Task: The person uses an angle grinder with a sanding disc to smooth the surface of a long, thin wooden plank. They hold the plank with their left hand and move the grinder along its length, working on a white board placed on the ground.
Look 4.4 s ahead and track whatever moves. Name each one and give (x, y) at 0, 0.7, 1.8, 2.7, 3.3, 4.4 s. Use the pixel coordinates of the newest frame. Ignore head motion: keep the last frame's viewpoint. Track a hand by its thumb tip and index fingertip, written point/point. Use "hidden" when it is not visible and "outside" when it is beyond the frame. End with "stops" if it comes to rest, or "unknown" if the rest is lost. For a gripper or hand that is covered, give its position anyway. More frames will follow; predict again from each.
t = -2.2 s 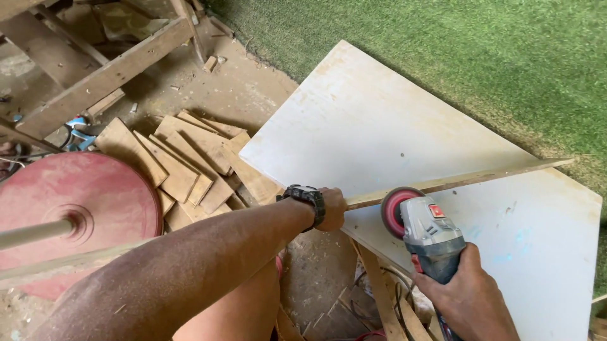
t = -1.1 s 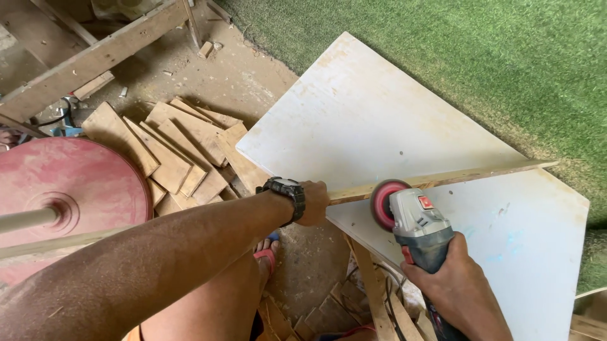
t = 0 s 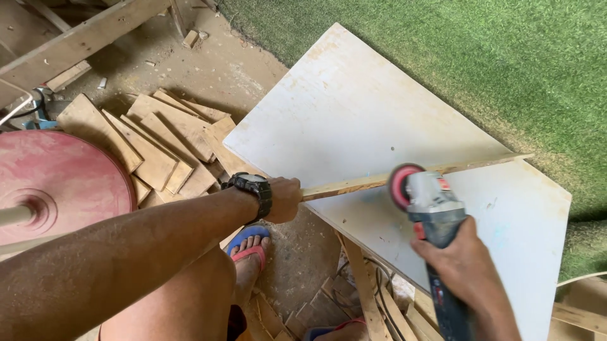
long thin wooden plank: (318, 192) (314, 193) (296, 184) (279, 210) stops
angle grinder with red sanding disc: (440, 227) (456, 223) (492, 254) (436, 248) (473, 243) (509, 234)
left hand: (295, 205)/(292, 204) (295, 203)/(292, 204) (243, 202)/(227, 199) (220, 222)/(212, 220) (211, 223)/(209, 221) (216, 228)/(213, 223)
right hand: (413, 243)/(445, 230) (428, 233)/(462, 218) (461, 267)/(503, 263) (412, 260)/(448, 253) (446, 253)/(485, 249) (480, 240)/(520, 240)

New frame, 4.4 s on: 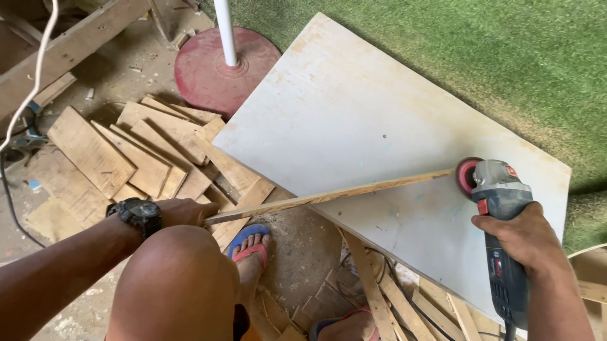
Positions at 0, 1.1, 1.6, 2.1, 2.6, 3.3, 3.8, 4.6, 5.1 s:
long thin wooden plank: (270, 207) (277, 207) (279, 207) (281, 205) (278, 203) (280, 198) (291, 186) (345, 188) (338, 188)
angle grinder with red sanding disc: (503, 210) (513, 210) (519, 209) (528, 212) (519, 211) (496, 205) (531, 220) (557, 258) (529, 250)
left hand: (211, 228)/(209, 224) (194, 226)/(201, 226) (192, 228)/(200, 227) (195, 229)/(199, 225) (191, 228)/(198, 224) (204, 222)/(205, 219) (243, 215)/(245, 197) (313, 198)/(320, 182) (165, 213)/(162, 208)
right hand: (474, 219)/(514, 215) (485, 217)/(518, 213) (491, 216)/(526, 213) (498, 219)/(532, 215) (491, 216)/(502, 217) (470, 217)/(512, 210) (496, 244)/(505, 233) (532, 297)/(525, 268) (501, 292)/(497, 258)

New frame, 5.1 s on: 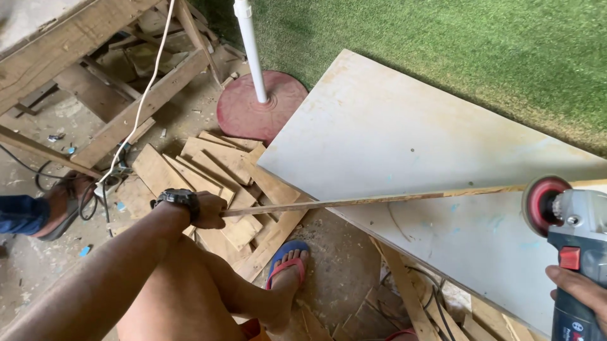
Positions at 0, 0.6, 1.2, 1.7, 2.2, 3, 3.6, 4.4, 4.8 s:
long thin wooden plank: (370, 200) (363, 208) (357, 212) (356, 210) (358, 211) (369, 209) (370, 209) stops
angle grinder with red sanding disc: (583, 258) (467, 245) (456, 242) (456, 235) (479, 235) (489, 229) (516, 225) (567, 218) (523, 229)
left hand: (219, 223)/(216, 219) (306, 227)/(289, 231) (308, 223)/(289, 229) (308, 222)/(287, 231) (306, 223)/(286, 231) (306, 223)/(287, 230) (302, 223)/(284, 231) (303, 226)/(287, 232) (301, 226)/(288, 230)
right hand: (556, 305)/(548, 268) (442, 259)/(484, 253) (431, 259)/(470, 243) (431, 251)/(473, 237) (449, 250)/(496, 242) (460, 241)/(499, 229) (484, 239)/(525, 228) (531, 226)/(568, 222) (492, 242)/(530, 227)

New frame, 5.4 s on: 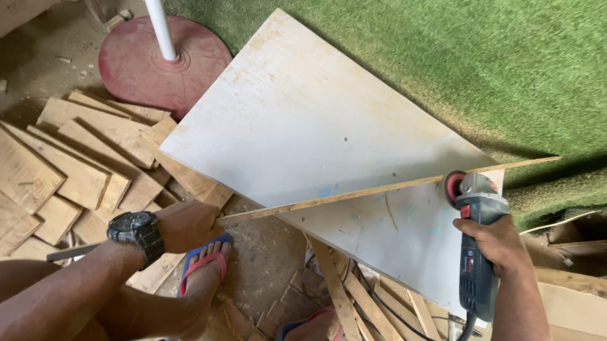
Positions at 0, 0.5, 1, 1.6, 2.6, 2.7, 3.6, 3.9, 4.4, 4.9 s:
long thin wooden plank: (308, 204) (310, 204) (301, 202) (292, 201) (284, 216) (281, 218) (225, 216) (260, 215) (207, 220) (269, 220)
angle grinder with red sanding disc: (481, 215) (435, 221) (436, 210) (418, 219) hidden hidden (333, 238) (375, 243) (312, 242) (415, 242)
left hand: (225, 229)/(206, 232) (216, 233)/(207, 229) (148, 236)/(136, 244) (102, 226)/(111, 218) (179, 224)/(181, 216) (176, 227)/(178, 222) (175, 226)/(182, 222) (179, 222)/(185, 218) (172, 230)/(180, 222) (177, 228)/(183, 225)
right hand: (455, 221)/(480, 219) (410, 234)/(434, 228) (425, 264)/(415, 230) (389, 242)/(412, 228) unknown

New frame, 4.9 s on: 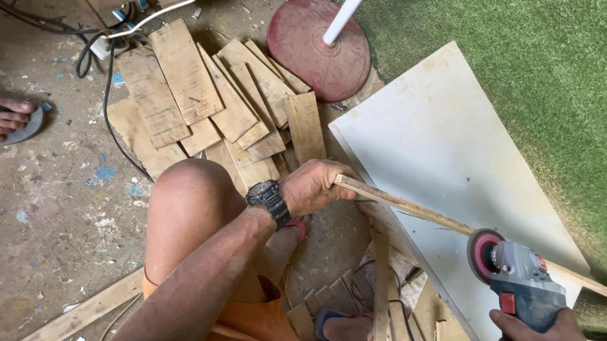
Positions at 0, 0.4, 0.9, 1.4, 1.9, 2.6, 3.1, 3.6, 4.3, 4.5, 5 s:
long thin wooden plank: (451, 224) (456, 229) (373, 190) (354, 182) (380, 193) (420, 211) (477, 230) (462, 221) (465, 222) (469, 224) (448, 216)
angle grinder with red sanding disc: (527, 296) (491, 304) (455, 251) (436, 231) (463, 243) (499, 271) (553, 303) (525, 286) (544, 288) (568, 305) (511, 273)
right hand: (494, 309)/(530, 312) (460, 295)/(491, 280) (423, 280)/(460, 242) (404, 264)/(445, 227) (433, 277)/(470, 229) (465, 293)/(496, 271) (521, 310)/(536, 312) (496, 298)/(522, 284) (513, 302)/(527, 290) (533, 310)/(548, 314) (491, 286)/(510, 261)

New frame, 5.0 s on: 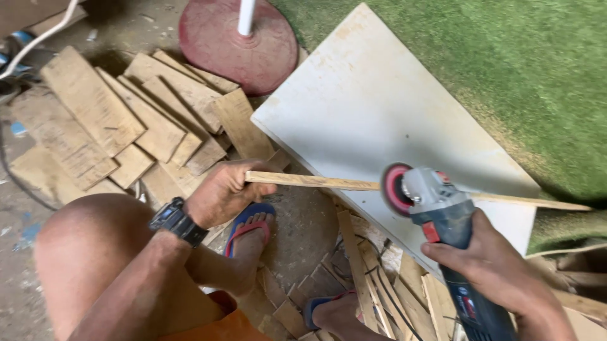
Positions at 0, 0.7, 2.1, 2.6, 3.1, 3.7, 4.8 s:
long thin wooden plank: (374, 186) (392, 174) (376, 183) (367, 186) (316, 181) (368, 186) (304, 173)
angle grinder with red sanding disc: (446, 225) (512, 278) (451, 244) (435, 221) (369, 212) (433, 222) (351, 201)
left hand: (277, 189)/(281, 188) (233, 135)/(225, 139) (258, 175)/(256, 164) (264, 184)/(265, 167) (269, 184)/(268, 179) (269, 182)/(271, 177) (271, 177)/(269, 171)
right hand: (427, 245)/(445, 212) (490, 280)/(496, 275) (422, 257)/(442, 255) (407, 240)/(442, 235) (347, 232)/(378, 209) (406, 243)/(443, 240) (326, 223)/(363, 199)

